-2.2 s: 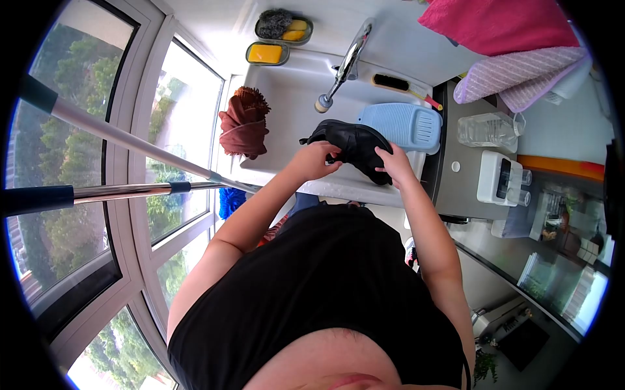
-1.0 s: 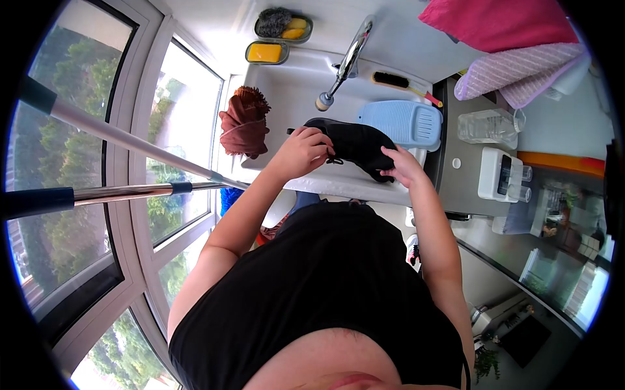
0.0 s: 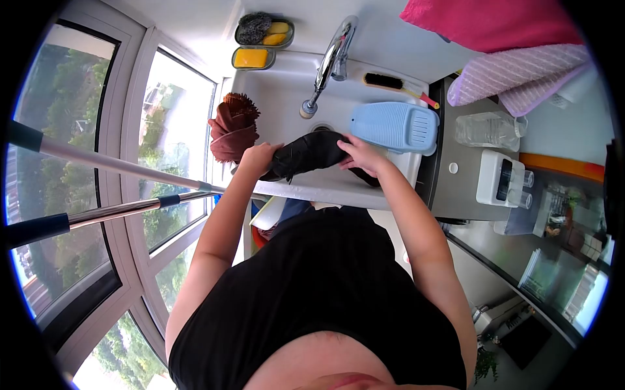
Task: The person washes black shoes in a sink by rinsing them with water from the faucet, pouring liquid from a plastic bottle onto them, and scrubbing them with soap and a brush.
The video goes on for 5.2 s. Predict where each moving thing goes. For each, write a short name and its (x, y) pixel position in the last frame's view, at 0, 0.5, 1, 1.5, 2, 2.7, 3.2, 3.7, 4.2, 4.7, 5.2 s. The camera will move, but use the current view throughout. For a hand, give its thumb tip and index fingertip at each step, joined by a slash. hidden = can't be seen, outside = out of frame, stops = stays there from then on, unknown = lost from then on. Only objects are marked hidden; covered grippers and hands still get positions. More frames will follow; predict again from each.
black shoe: (308, 154) (290, 125) (298, 119) (309, 111) (289, 121) (298, 125) (289, 135) (287, 123) stops
wooden brush with black bristles: (384, 82) (384, 82) (384, 82) (384, 82) (384, 82) (384, 82) (384, 82) (378, 82) (351, 107) (303, 121) (312, 126)
left hand: (271, 155)/(280, 146) (265, 147)/(266, 148) (296, 147)/(300, 148) (302, 139)/(313, 138) (307, 149)/(302, 132) (282, 155)/(281, 148) (277, 153)/(275, 160) (282, 135)/(275, 130) (313, 82)/(326, 74) (299, 114)/(311, 95) (304, 116)/(318, 100)
right hand: (339, 140)/(337, 137) (376, 130)/(371, 127) (384, 141)/(381, 136) (365, 147)/(361, 143) (316, 164)/(314, 127) (312, 156)/(313, 143) (391, 123)/(389, 108) (385, 88)/(385, 73) (356, 115)/(361, 101) (296, 129)/(301, 114) (303, 129)/(311, 115)

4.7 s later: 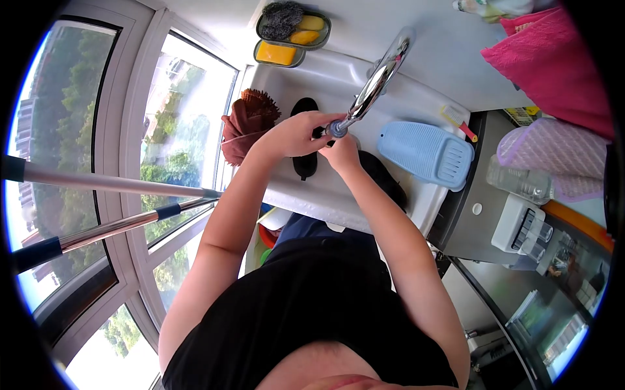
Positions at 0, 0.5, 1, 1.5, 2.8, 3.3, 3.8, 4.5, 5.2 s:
black shoe: (305, 146) (305, 146) (305, 146) (305, 146) (305, 146) (305, 146) (310, 131) (308, 145) (288, 166)
wooden brush with black bristles: (327, 136) (337, 145) (349, 151) (373, 158) (387, 147) (396, 137) (418, 104) (419, 99) (419, 99)
chrome faucet: (378, 82) (381, 87) (385, 89) (397, 88) stops
left hand: (323, 136)/(341, 115) (329, 138)/(349, 121) (337, 140)/(355, 124) (352, 106)/(365, 90) (290, 169)/(293, 152) (305, 169)/(306, 157) (309, 133)/(307, 146) (291, 128)/(304, 128) (281, 141)/(293, 138)
right hand: (318, 144)/(326, 127) (326, 147)/(338, 132) (343, 153)/(355, 139) (374, 164)/(384, 149) (388, 153)/(396, 141) (392, 146)/(396, 135) (419, 111)/(427, 98) (411, 152)/(419, 132) (322, 187)/(334, 150)

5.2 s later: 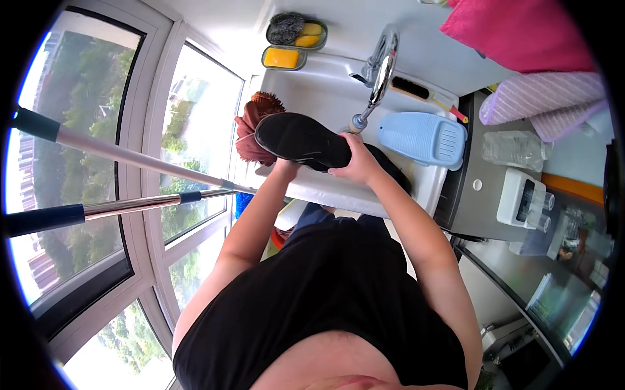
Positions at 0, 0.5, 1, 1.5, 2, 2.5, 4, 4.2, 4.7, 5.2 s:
black shoe: (302, 141) (325, 139) (324, 143) (331, 146) (314, 147) (322, 147) (319, 142) stops
left hand: (291, 134)/(302, 132) (297, 141)/(300, 136) (301, 140)/(301, 127) (307, 145)/(305, 127) (292, 142)/(294, 127) (308, 139)/(310, 129) (310, 274)/(287, 257) (307, 321)/(284, 313) (308, 358)/(291, 352) (294, 366)/(280, 359)
right hand: (331, 168)/(339, 134) (327, 144)/(316, 159) (367, 177)/(373, 151) (455, 192)/(469, 167) (478, 199)/(494, 184) (439, 260)/(447, 242) (398, 203)/(382, 189) (365, 190)/(353, 171) (338, 216)/(330, 203) (354, 177)/(350, 168)

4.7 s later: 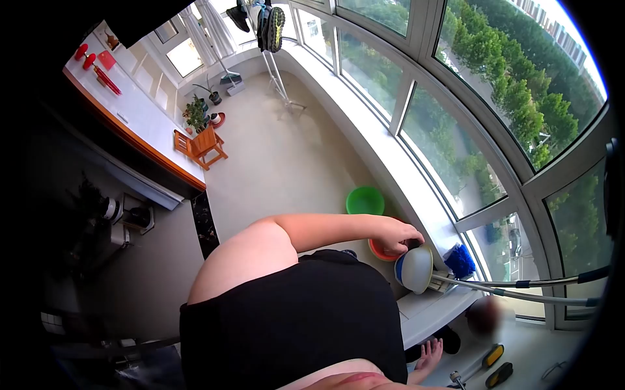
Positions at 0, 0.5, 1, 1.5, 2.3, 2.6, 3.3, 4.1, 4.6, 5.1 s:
left hand: (404, 247)/(420, 240) (392, 207)/(407, 203) (384, 200)/(399, 197) (395, 215)/(409, 213) (388, 213)/(402, 210) (387, 174)/(399, 147) (412, 200)/(421, 195) (419, 365)/(423, 367) (441, 355)/(441, 356) (443, 344)/(440, 335)
right hand: (439, 342)/(441, 337) (416, 344)/(420, 344) (416, 336)/(419, 336) (413, 350)/(414, 349) (411, 346)/(414, 345) (411, 342)/(414, 342) (407, 355)/(411, 355) outside outside outside

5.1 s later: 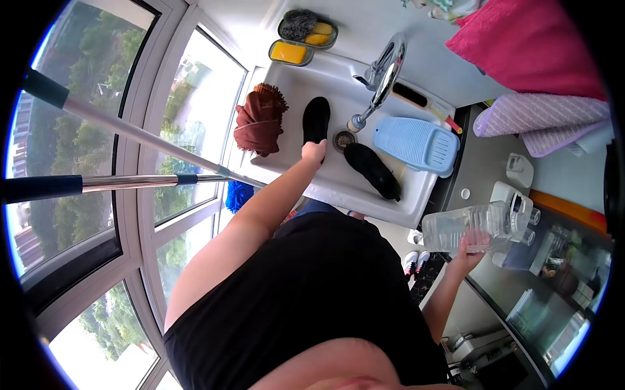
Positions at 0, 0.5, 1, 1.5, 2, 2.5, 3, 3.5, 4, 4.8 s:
black shoe: (315, 122) (316, 120) (320, 122) (292, 136) (294, 140) (295, 143) (295, 144) (294, 144) (293, 144) (295, 149)
clear plastic bottle: (467, 227) (450, 230) (406, 198) (342, 172) (341, 179) (342, 176) (343, 176) (345, 178) stops
left hand: (324, 138)/(317, 145) (312, 121)/(311, 136) (302, 131)/(304, 124) (283, 147)/(281, 136) (287, 152)/(285, 138) (289, 154)/(288, 139) (291, 155)/(289, 139) (289, 153)/(288, 139) (287, 151)/(288, 138) (293, 156)/(293, 143)
right hand: (463, 237)/(484, 230) (438, 241)/(465, 231) (400, 219)/(427, 195) (356, 193)/(375, 163) (353, 189)/(374, 161) (354, 188)/(377, 161) (355, 188)/(380, 161) stops

